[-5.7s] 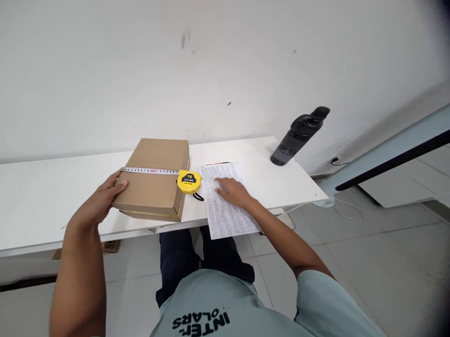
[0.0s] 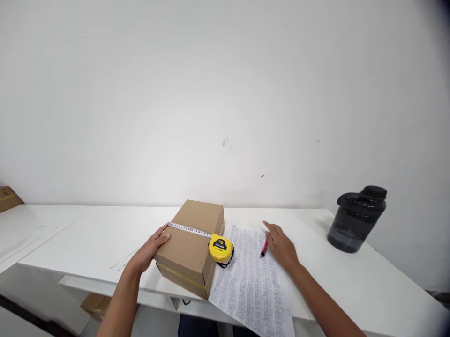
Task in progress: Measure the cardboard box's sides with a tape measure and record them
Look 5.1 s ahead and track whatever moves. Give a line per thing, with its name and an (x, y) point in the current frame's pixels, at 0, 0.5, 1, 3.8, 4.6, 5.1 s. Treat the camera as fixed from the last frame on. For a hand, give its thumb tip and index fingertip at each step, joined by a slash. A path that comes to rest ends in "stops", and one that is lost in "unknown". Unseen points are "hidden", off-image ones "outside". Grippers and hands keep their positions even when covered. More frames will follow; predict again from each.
yellow tape measure: (221, 248) (227, 250) (233, 249) (250, 293) (274, 308) outside
right hand: (266, 234)/(259, 224) (216, 262)/(217, 241) (218, 261)/(222, 243) (228, 286)/(245, 284) (253, 307)/(269, 304) (262, 335)/(280, 331)

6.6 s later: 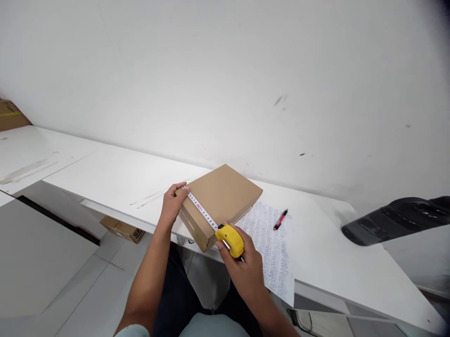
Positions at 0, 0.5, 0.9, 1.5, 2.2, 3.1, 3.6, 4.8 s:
brown cardboard box: (219, 203) (220, 202) (218, 209) (217, 202) (207, 200) (214, 195) (215, 196) (212, 196)
yellow tape measure: (230, 240) (232, 235) (254, 230) (277, 198) (246, 188) (269, 193) (270, 194) (272, 228)
left hand: (190, 188)/(187, 185) (190, 188)/(187, 185) (183, 200)/(168, 189) (205, 236)/(190, 209) (181, 222)/(164, 202) (185, 212)/(181, 202) (185, 212)/(181, 201) (177, 211)/(178, 198)
right hand: (220, 241)/(227, 224) (220, 237)/(229, 222) (246, 233)/(263, 222) (294, 194)/(280, 187) (243, 185)/(249, 176) (265, 196)/(268, 183) (267, 196)/(270, 184) (266, 222)/(272, 217)

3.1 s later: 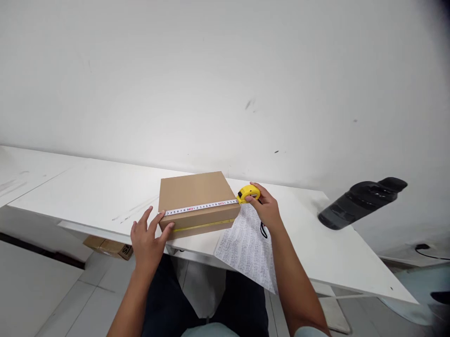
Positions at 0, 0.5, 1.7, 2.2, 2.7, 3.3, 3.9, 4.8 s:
brown cardboard box: (198, 201) (199, 202) (196, 203) (197, 223) (193, 219) (199, 219) (198, 220) (200, 216)
yellow tape measure: (249, 194) (250, 195) (254, 226) (259, 209) (230, 184) (253, 236) (267, 253) (270, 257)
left hand: (169, 222)/(164, 212) (170, 223)/(164, 212) (161, 222)/(163, 208) (136, 264)/(144, 224) (192, 263)/(164, 242) (155, 202)/(149, 193) (169, 200)/(171, 191) (171, 199)/(178, 192)
right hand: (244, 197)/(247, 184) (247, 197)/(249, 185) (248, 222)/(255, 216) (248, 209)/(260, 202) (223, 187)/(234, 183) (242, 241)/(251, 224) (260, 249)/(256, 234) (259, 252)/(257, 241)

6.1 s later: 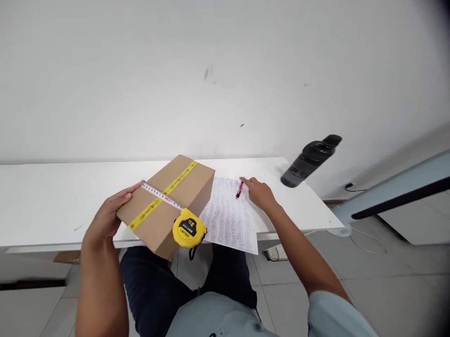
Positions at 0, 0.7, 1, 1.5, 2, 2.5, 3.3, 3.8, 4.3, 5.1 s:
brown cardboard box: (167, 204) (166, 204) (166, 204) (165, 202) (164, 203) (165, 204) (165, 205) (164, 205) (178, 208) (172, 211)
red and black pen: (240, 189) (267, 180) (266, 176) (263, 176) (262, 177) (263, 177) (263, 177) (263, 177) (259, 184) (230, 186)
left hand: (135, 192)/(143, 184) (136, 190)/(140, 185) (137, 189)/(139, 184) (135, 188)/(137, 183) (136, 192)/(136, 184) (135, 190)/(136, 184) (136, 191)/(137, 184) (136, 191)/(137, 185) (134, 201)/(141, 192) (132, 200)/(143, 191)
right hand: (252, 189)/(242, 180) (258, 171)/(255, 175) (251, 171)/(247, 180) (249, 174)/(246, 181) (249, 175)/(247, 182) (249, 174)/(248, 182) (251, 175)/(249, 182) (252, 175)/(251, 183) (249, 179)/(246, 182) (201, 244)/(184, 237)

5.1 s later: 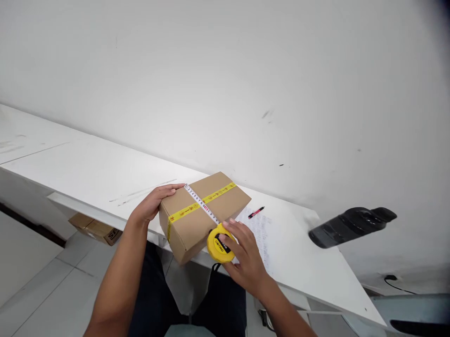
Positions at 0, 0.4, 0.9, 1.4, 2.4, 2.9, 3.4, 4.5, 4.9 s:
brown cardboard box: (204, 213) (202, 216) (198, 214) (190, 207) (206, 212) (206, 211) (206, 209) (199, 213) (191, 203)
yellow tape measure: (221, 243) (226, 235) (236, 194) (211, 191) (256, 203) (270, 221) (270, 222) (256, 231) (236, 239)
left hand: (177, 189)/(184, 186) (169, 184)/(169, 187) (184, 242)/(147, 214) (154, 206)/(142, 190) (163, 200)/(166, 188) (162, 199)/(166, 189) (163, 198)/(166, 189) (165, 218)/(164, 215) (170, 170)/(154, 179)
right hand: (224, 255)/(219, 240) (213, 238)/(227, 226) (232, 204)/(236, 187) (207, 200)/(210, 185) (253, 209)/(252, 194) (267, 228)/(267, 212) (267, 228)/(267, 212) (250, 233)/(255, 227) (228, 241)/(237, 238)

